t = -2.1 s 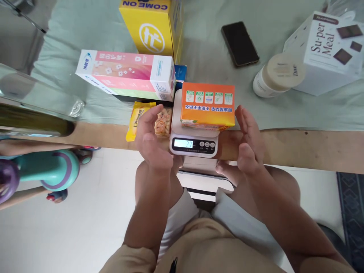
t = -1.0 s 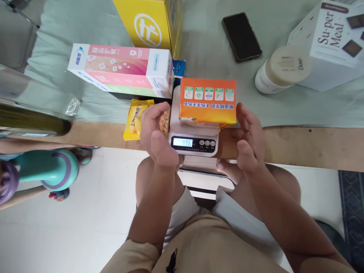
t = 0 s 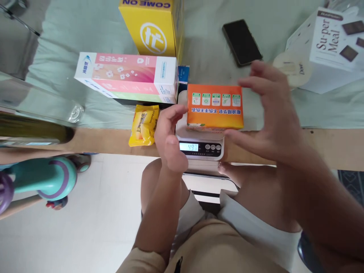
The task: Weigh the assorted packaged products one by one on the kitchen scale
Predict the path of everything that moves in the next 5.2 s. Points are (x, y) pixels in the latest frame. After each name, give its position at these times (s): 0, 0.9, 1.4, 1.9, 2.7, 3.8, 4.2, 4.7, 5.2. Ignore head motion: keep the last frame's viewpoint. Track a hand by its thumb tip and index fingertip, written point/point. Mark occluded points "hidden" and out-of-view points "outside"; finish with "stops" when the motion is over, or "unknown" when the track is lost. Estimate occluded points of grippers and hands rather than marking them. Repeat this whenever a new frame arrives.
orange soap box: (215, 108) (207, 39) (204, 45) (200, 50) stops
pink cartoon girl box: hidden hidden hidden hidden outside outside (234, 102) (222, 103) (222, 103)
left hand: (166, 138)/(186, 110) (153, 138)/(182, 112) (150, 121)/(179, 94) (154, 115)/(180, 95) outside unknown
right hand: (221, 139)/(230, 86) (201, 49)/(205, 12) unknown

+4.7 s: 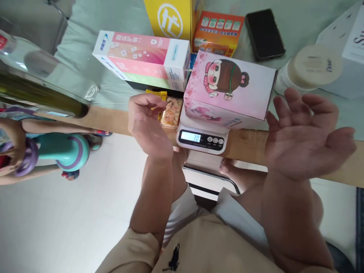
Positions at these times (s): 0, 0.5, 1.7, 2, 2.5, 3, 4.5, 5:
pink cartoon girl box: (229, 91) (229, 91) (229, 91) (228, 88) (263, 46) hidden outside outside
cream Dove jar: (308, 71) (308, 71) (308, 71) (308, 71) (308, 71) (308, 71) (310, 67) (230, 87)
left hand: (130, 107)/(160, 103) (163, 100)/(177, 103) (166, 103)/(185, 99) (166, 106)/(187, 99) (159, 113)/(184, 95) (144, 110)/(176, 95) unknown
right hand: (342, 129)/(301, 100) (317, 118)/(275, 103) (255, 131)/(270, 95) (226, 133)/(278, 77) (255, 105)/(347, 14) unknown

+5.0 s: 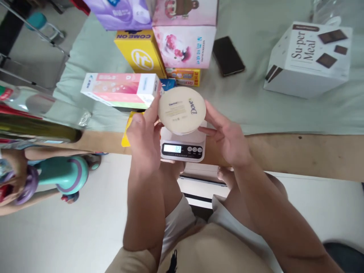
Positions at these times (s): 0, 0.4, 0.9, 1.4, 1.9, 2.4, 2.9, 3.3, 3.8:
cream Dove jar: (182, 111) (181, 112) (173, 112) (173, 112) (178, 110) (187, 77) (185, 82) (188, 86) (185, 81)
left hand: (130, 110)/(171, 93) (140, 118)/(170, 102) (133, 129)/(151, 120) (136, 130)/(155, 117) (149, 132)/(163, 111) (131, 135)/(150, 110) (121, 135)/(147, 111) (126, 136)/(150, 112) (131, 132)/(153, 112)
right hand: (224, 123)/(202, 101) (219, 122)/(204, 105) (239, 116)/(218, 106) (234, 117)/(217, 107) (180, 136)/(187, 97) (187, 103)/(199, 70) (186, 106)/(194, 79) (192, 105)/(203, 77) (205, 93)/(205, 80)

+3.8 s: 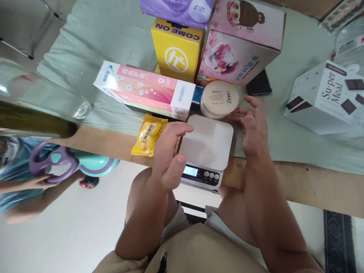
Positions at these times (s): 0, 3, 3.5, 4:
white Super Meal box: (326, 99) (226, 150) stops
left hand: (181, 160)/(196, 131) (173, 176)/(188, 150) (169, 178)/(179, 148) (148, 187)/(169, 158)
right hand: (244, 115)/(242, 99) (242, 196)/(255, 158) (285, 192)/(266, 158) (280, 182)/(263, 157)

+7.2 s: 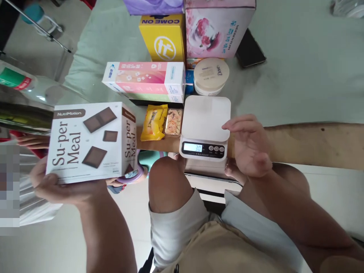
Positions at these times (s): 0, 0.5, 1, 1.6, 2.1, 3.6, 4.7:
white Super Meal box: (91, 143) (112, 132) (113, 126) stops
clear-wrapped pastry snack: (174, 122) (174, 122) (174, 122) (170, 120) (219, 115) (220, 122) (245, 119)
left hand: (54, 170)/(69, 162) (80, 137)/(107, 128) unknown
right hand: (258, 155)/(227, 134) (274, 149)/(232, 136) (269, 144)/(231, 132) (269, 139)/(232, 130) (265, 117)/(237, 117) (227, 120)/(231, 109) (253, 114)/(254, 102)

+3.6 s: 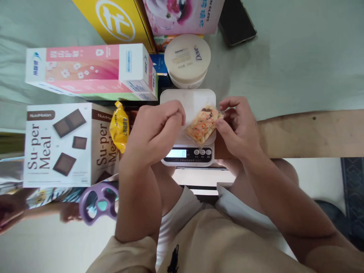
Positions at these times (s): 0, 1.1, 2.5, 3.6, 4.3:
clear-wrapped pastry snack: (204, 124) (233, 116) stops
yellow packet: (119, 127) hidden (135, 131) (187, 122) (187, 118)
right hand: (212, 121)/(216, 106) (242, 109)/(244, 95) (245, 110)/(249, 94) (254, 108)/(254, 99) (188, 140)/(181, 125)

